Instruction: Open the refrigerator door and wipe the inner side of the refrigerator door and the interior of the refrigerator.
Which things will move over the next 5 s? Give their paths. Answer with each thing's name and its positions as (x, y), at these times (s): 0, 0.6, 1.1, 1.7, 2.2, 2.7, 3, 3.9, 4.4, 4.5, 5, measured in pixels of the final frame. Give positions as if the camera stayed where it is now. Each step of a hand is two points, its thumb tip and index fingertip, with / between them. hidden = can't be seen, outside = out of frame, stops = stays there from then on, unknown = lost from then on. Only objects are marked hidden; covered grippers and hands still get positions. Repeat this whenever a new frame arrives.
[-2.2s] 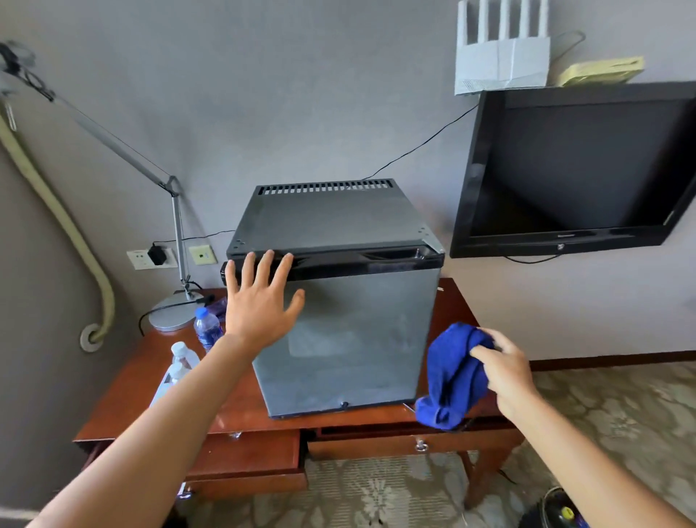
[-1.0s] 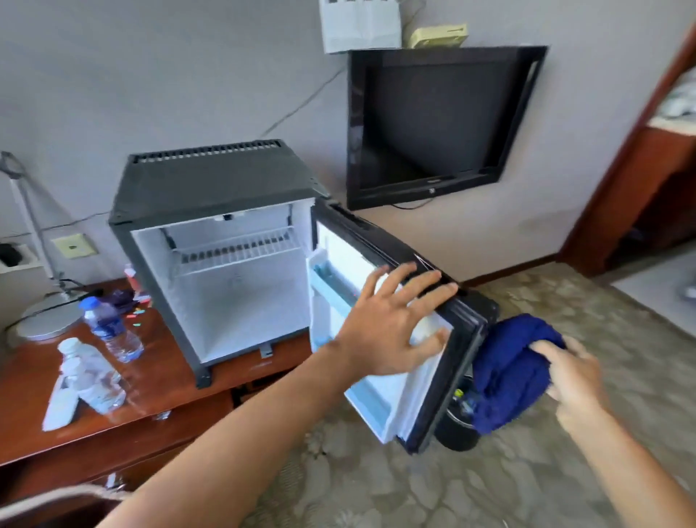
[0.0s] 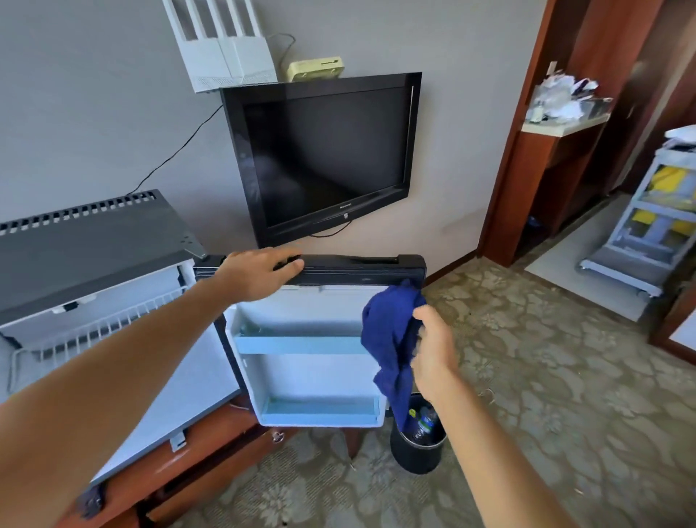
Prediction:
mini refrigerator door: (315, 337) (309, 330) (319, 325) (306, 329) (303, 332) (288, 348) (290, 354) (276, 338) (278, 336) (281, 339) (286, 338)
blue cleaning cloth: (391, 340) (366, 361) (375, 338) (388, 305) (271, 354) (306, 375) (268, 389) (257, 395) (227, 419) (252, 428) (275, 406)
left hand: (300, 260)/(299, 251) (302, 259)/(298, 249) (303, 255)/(297, 244) (301, 261)/(282, 265) (302, 266)/(277, 269) (295, 277)/(270, 277) (296, 278)/(272, 276) (280, 266)/(246, 277) (282, 269)/(255, 275) (282, 273)/(258, 276) (283, 269)/(262, 274)
right hand: (409, 308)/(401, 315) (380, 336)/(390, 341) unknown

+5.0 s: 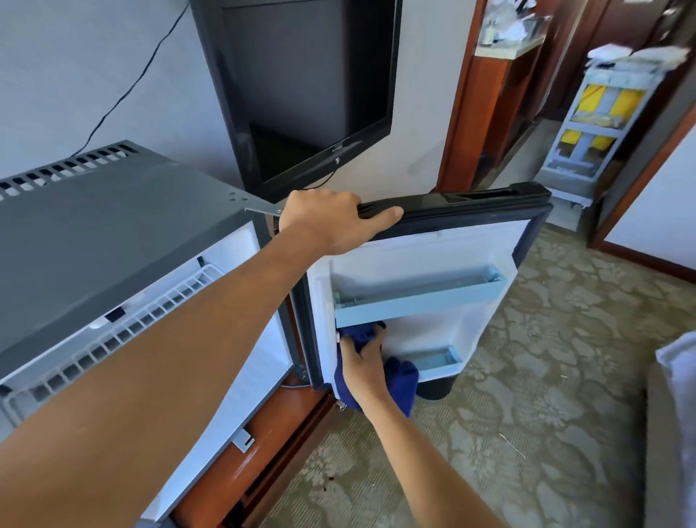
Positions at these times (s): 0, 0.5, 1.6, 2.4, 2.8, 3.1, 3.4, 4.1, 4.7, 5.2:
mini refrigerator door: (411, 294) (412, 298) (414, 302) (406, 299) (402, 285) (405, 284) (405, 282) (399, 275) (419, 266) (419, 266)
blue cleaning cloth: (383, 372) (362, 386) (365, 393) (479, 403) (484, 304) (485, 316) (487, 327) (467, 297) (452, 363) (284, 348)
left hand: (400, 212)/(348, 226) (400, 216)/(352, 226) (400, 217)/(345, 233) (397, 214)/(351, 217) (447, 195)/(409, 200) (439, 195)/(403, 200) (439, 191)/(402, 198) (439, 180)/(401, 190) (405, 274)/(404, 270) (274, 367)/(271, 338)
right hand: (348, 337)/(361, 326) (349, 377)/(360, 376) (368, 359)/(377, 364) (513, 375)/(504, 372) (495, 285)/(490, 288) unknown

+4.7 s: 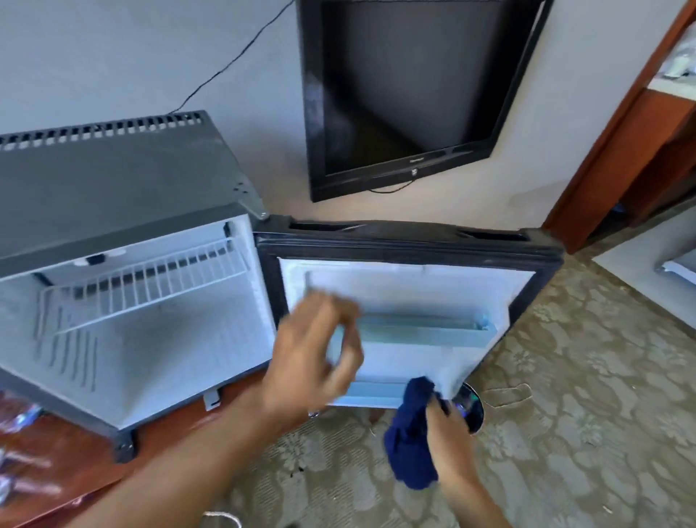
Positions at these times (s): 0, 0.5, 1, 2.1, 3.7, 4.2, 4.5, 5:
mini refrigerator door: (402, 321) (402, 321) (401, 320) (413, 344) (394, 346) (376, 335) (376, 331) (383, 330)
blue cleaning cloth: (411, 435) (237, 343) (247, 285) (277, 244) (331, 426) (320, 422) (313, 420) (301, 415)
left hand: (350, 326)/(354, 321) (223, 355)/(228, 329) (288, 310)/(272, 271) (283, 274)/(283, 227) (381, 461)/(381, 449) unknown
right hand: (427, 395)/(419, 405) (249, 308)/(252, 301) (276, 196)/(326, 227) (366, 211)/(352, 230) (360, 219)/(370, 240) (352, 220)/(356, 233) (350, 220)/(355, 231) (350, 219)/(366, 242)

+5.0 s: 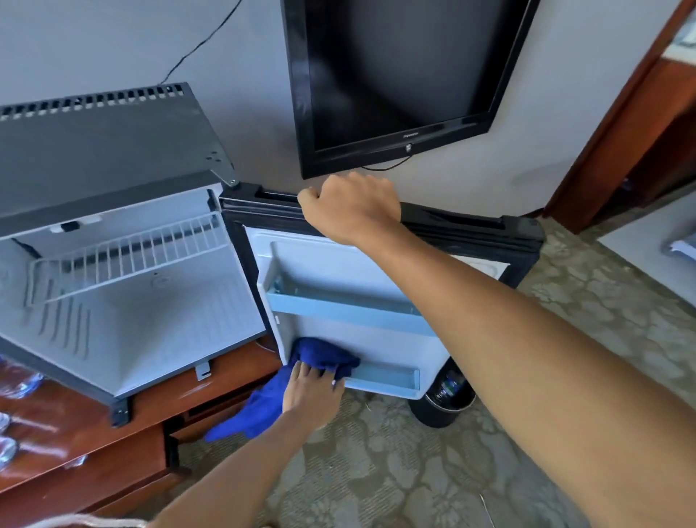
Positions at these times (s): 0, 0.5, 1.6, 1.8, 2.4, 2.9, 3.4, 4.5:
mini refrigerator door: (364, 302) (362, 301) (365, 334) (359, 330) (186, 343) stops
blue cleaning cloth: (285, 383) (380, 388) (180, 471) (136, 479) (132, 382) (204, 343) (163, 351) (214, 327)
left hand: (338, 382)/(328, 376) (353, 397)/(366, 376) (157, 465)/(151, 434) (128, 466)/(124, 440) (122, 375)/(121, 332) (173, 395)/(155, 372) (168, 404)/(149, 378) (157, 405)/(148, 376)
right hand: (315, 184)/(333, 207) (312, 187)/(336, 214) (300, 260)/(279, 218) (315, 260)/(291, 216) (129, 350)/(137, 330) (189, 335)/(191, 301) (132, 345)/(131, 324) (205, 305)/(220, 284)

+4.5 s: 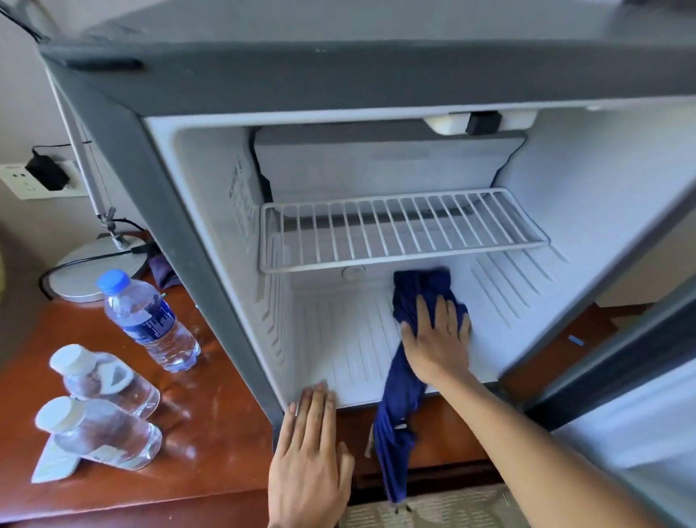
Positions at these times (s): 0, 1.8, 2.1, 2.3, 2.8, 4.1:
blue cleaning cloth: (411, 354) hidden (297, 323) (312, 380) (328, 299) (406, 293)

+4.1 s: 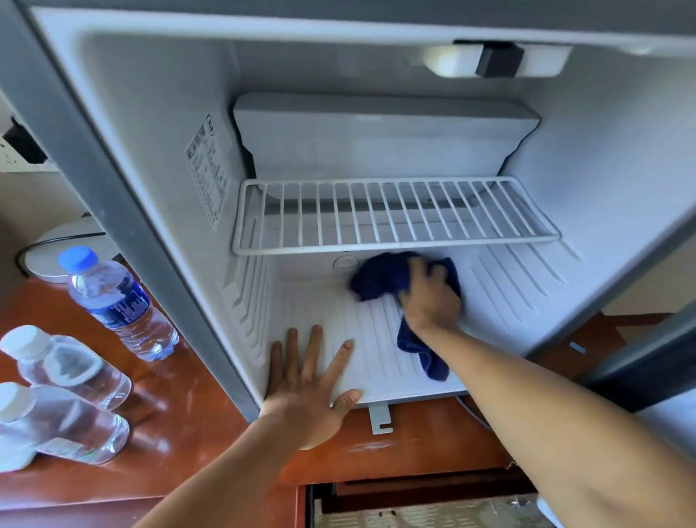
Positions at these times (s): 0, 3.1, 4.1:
blue cleaning cloth: (400, 288) (568, 262) (406, 216)
left hand: (359, 390)/(349, 339) (556, 307)/(589, 231) (364, 309)/(328, 217)
right hand: (404, 285)/(419, 260) (471, 399)/(455, 377) (428, 154)/(437, 169)

